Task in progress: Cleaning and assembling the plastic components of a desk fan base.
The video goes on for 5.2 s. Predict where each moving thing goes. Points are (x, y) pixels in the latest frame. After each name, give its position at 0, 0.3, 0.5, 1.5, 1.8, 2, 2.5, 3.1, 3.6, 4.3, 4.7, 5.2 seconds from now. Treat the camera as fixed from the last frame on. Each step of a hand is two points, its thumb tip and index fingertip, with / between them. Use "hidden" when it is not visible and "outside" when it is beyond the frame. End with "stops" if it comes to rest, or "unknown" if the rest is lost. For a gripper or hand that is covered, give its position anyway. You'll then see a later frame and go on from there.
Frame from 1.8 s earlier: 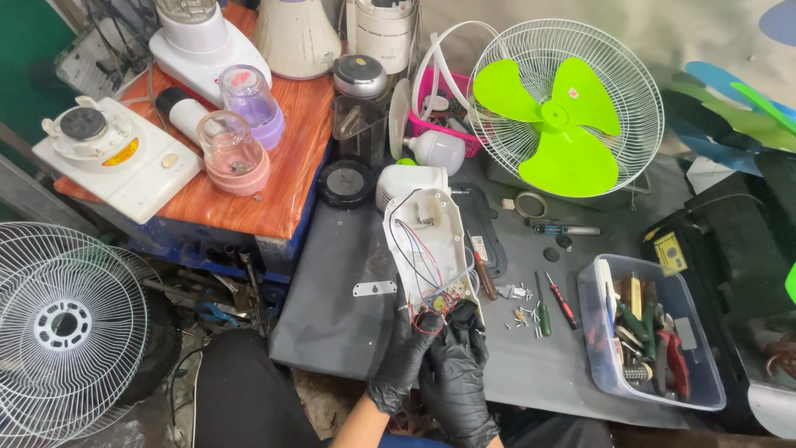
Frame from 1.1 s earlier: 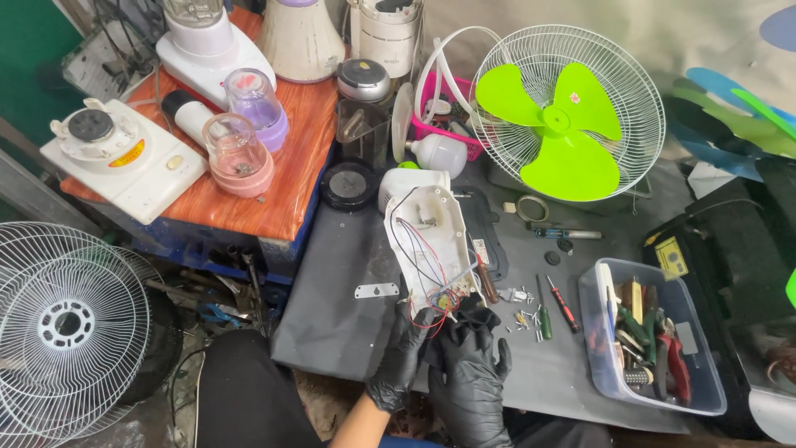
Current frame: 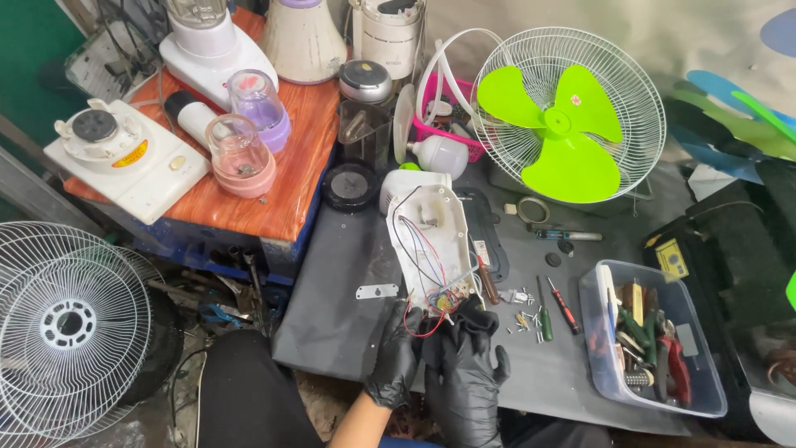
white fan base with motor: (432, 245) (427, 245) (422, 249) (423, 249) (422, 249) (420, 250) (424, 251) (428, 252) (431, 259) (425, 262) (420, 262) (412, 257)
black cloth: (473, 325) (465, 326) (463, 333) (460, 337) (464, 329) (454, 339) (456, 339) (470, 329) (456, 350) (436, 364) (466, 335) (442, 265)
left hand: (418, 315)/(408, 297) (414, 310)/(412, 291) (413, 312)/(402, 288) (411, 311)/(402, 283) (411, 311)/(401, 280) (407, 310)/(398, 280) (411, 312)/(401, 284) (417, 315)/(411, 292) (417, 320)/(414, 296) (409, 319)/(409, 299) (400, 319)/(401, 294) (394, 317)/(407, 312)
right hand: (433, 369)/(437, 324) (421, 365)/(421, 327) (422, 372)/(416, 340) (414, 381)/(422, 346) (436, 386)/(430, 368) (409, 388)/(418, 352) (404, 383)/(418, 343) (423, 380)/(434, 363) (403, 388)/(425, 331) (416, 384)/(416, 342) (473, 334)/(471, 302) (410, 311)/(418, 260)

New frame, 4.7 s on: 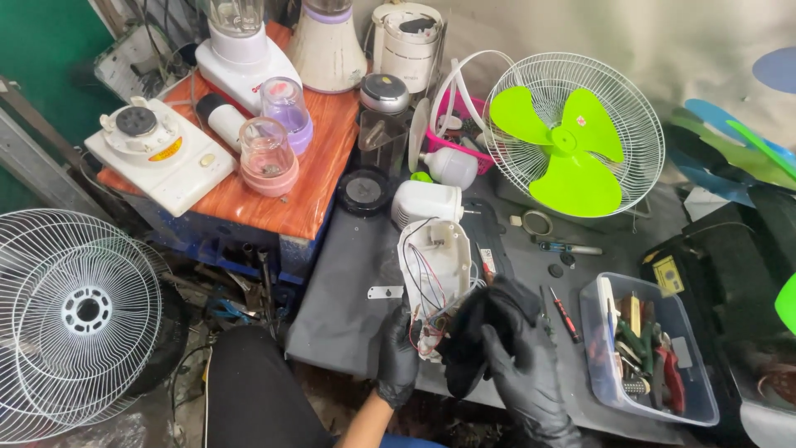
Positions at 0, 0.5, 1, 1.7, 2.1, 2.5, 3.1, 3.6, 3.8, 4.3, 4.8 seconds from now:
white fan base with motor: (434, 261) (426, 257) (427, 259) (408, 264) (414, 269) (421, 266) (417, 266) (435, 260) (435, 261) (429, 260) (419, 259)
black cloth: (483, 326) (457, 263) (461, 268) (448, 332) (443, 343) (448, 331) (448, 331) (455, 352) (451, 353) (447, 354) (448, 339)
left hand: (413, 315)/(414, 291) (406, 314)/(419, 309) (411, 319)/(418, 307) (408, 318)/(412, 305) (404, 326)/(408, 307) (419, 245)/(364, 226) (423, 239)/(405, 251) (391, 282)/(397, 275) (430, 321)/(419, 318) (427, 317)/(427, 311) (456, 303)/(445, 286)
right hand: (489, 325)/(488, 296) (425, 306)/(436, 257) (428, 309)/(446, 259) (459, 315)/(463, 291) (441, 330)/(454, 298) (449, 333)/(445, 331) (454, 344)/(461, 357) (469, 322)/(464, 307) (465, 325)/(462, 308) (460, 331)/(458, 317) (452, 333)/(445, 336)

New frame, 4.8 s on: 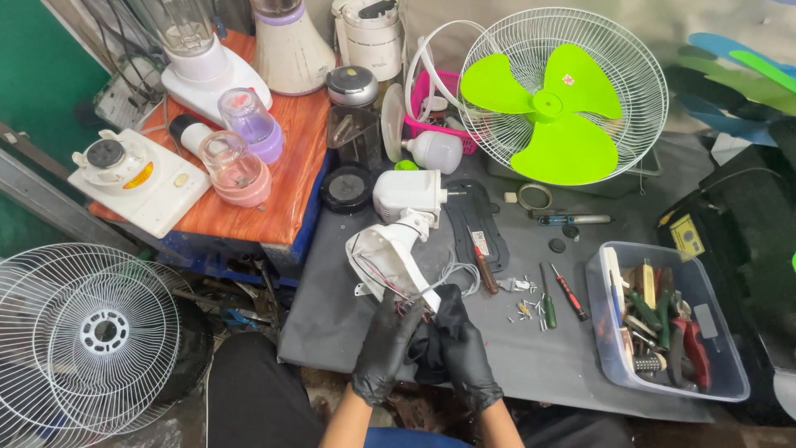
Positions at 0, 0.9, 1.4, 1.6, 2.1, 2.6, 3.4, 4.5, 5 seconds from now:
white fan base with motor: (392, 255) (384, 248) (374, 246) (373, 246) (373, 244) stops
black cloth: (434, 333) (430, 316) (427, 306) (407, 307) (417, 309) (453, 315) (451, 265) (454, 225) (454, 225)
left hand: (424, 298)/(418, 281) (418, 286)/(404, 275) (403, 286)/(385, 281) (403, 291)/(388, 279) (405, 274)/(401, 257) (409, 269)/(390, 292) (410, 281)/(389, 285) (395, 287)/(377, 285) (389, 284)/(391, 276)
right hand: (437, 327)/(431, 331) (419, 337)/(435, 335) (471, 237)/(471, 226) (419, 231)/(425, 240) (421, 336)/(419, 298) (506, 285)/(495, 274) (464, 244)/(485, 205) (409, 223)/(404, 225) (410, 216)/(411, 210)

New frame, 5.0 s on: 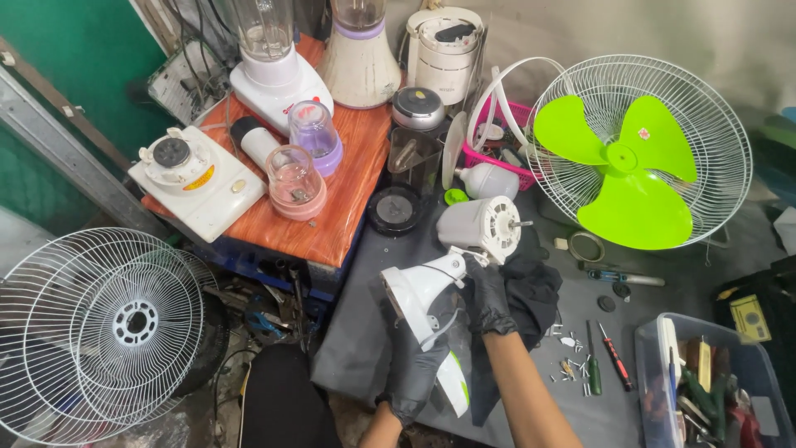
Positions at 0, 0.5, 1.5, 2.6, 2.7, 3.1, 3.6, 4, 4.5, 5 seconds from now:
white fan base with motor: (429, 280) (443, 280) (455, 283) (456, 290) (455, 290) (457, 287) (451, 282) stops
black cloth: (530, 296) (530, 296) (530, 296) (530, 296) (532, 302) (520, 302) (502, 321) (488, 313) (482, 313) (482, 310)
left hand: (441, 331)/(443, 323) (453, 333)/(442, 303) (447, 312)/(436, 301) (485, 358)/(435, 303) (483, 357)/(436, 305) (485, 356)/(435, 311) (485, 363)/(435, 308) (451, 339)/(435, 308) (447, 339)/(438, 309) (449, 345)/(438, 312)
right hand: (462, 255)/(463, 248) (495, 250)/(495, 262) (481, 255)/(517, 234) (468, 272)/(491, 241) (514, 277)/(511, 268) (531, 304)/(528, 298) (496, 341)/(481, 320) (456, 337)/(459, 311) (448, 331)/(454, 328) (448, 324)/(459, 317)

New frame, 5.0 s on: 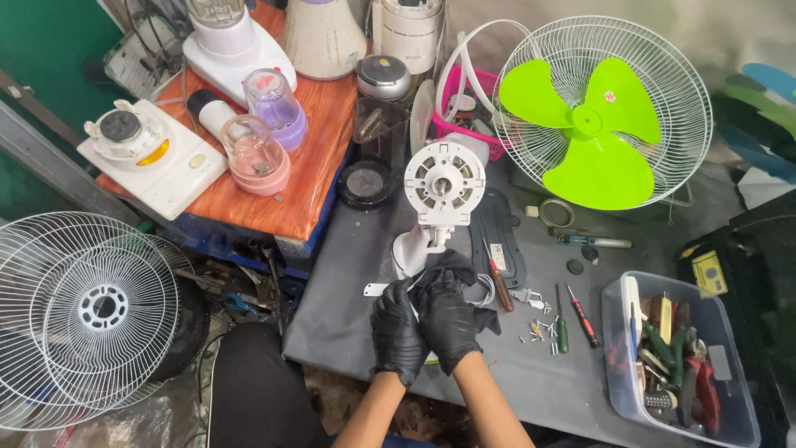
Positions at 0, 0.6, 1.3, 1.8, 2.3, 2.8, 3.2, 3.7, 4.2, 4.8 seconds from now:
black cloth: (450, 275) (451, 285) (459, 297) (446, 320) (433, 319) (445, 310) (458, 310) (442, 313) (441, 296) (444, 275)
left hand: (421, 312)/(409, 281) (416, 307)/(409, 286) (437, 355)/(420, 288) (403, 324)/(417, 290) (396, 327)/(420, 290) (396, 322)/(421, 292) (399, 326)/(421, 294) (405, 317)/(426, 288) (399, 320)/(429, 285) (399, 320)/(417, 302)
right hand: (421, 294)/(433, 287) (434, 314)/(439, 299) (453, 327)/(452, 300) (405, 355)/(396, 328) (408, 358)/(398, 334) (437, 347)/(457, 319) (451, 346)/(466, 317) (413, 364)/(416, 317) (453, 327)/(452, 291) (442, 286)/(440, 276)

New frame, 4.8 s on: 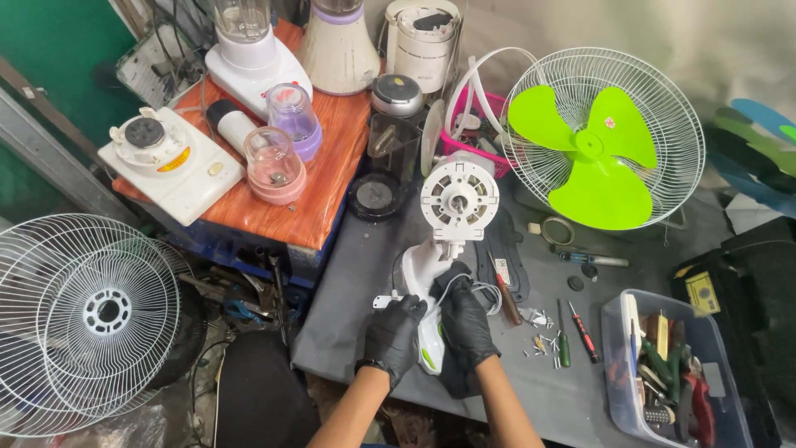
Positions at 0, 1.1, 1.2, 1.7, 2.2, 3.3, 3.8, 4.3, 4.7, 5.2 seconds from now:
white fan base with motor: (427, 264) (430, 269) (427, 269) (424, 265) (429, 265) (452, 252) (447, 259) (446, 265) stops
black cloth: (453, 286) (482, 290) (464, 295) (450, 301) (456, 312) (406, 271) (395, 271) (386, 270) (385, 262) (391, 260)
left hand: (408, 329)/(426, 311) (440, 350)/(423, 321) (441, 345)/(422, 318) (438, 348)/(427, 307) (440, 346)/(424, 310) (432, 333)/(427, 305) (435, 329)/(423, 307) (434, 318)/(417, 293) (419, 310)/(416, 289) (398, 314)/(408, 288)
right hand: (449, 297)/(446, 287) (502, 275)/(505, 251) (476, 258)/(474, 250) (454, 259)/(447, 255) (455, 256)/(445, 256) (419, 273)/(408, 249) (404, 266)/(405, 250) (396, 266)/(399, 250) (388, 270)/(397, 248) (398, 283)/(405, 262)

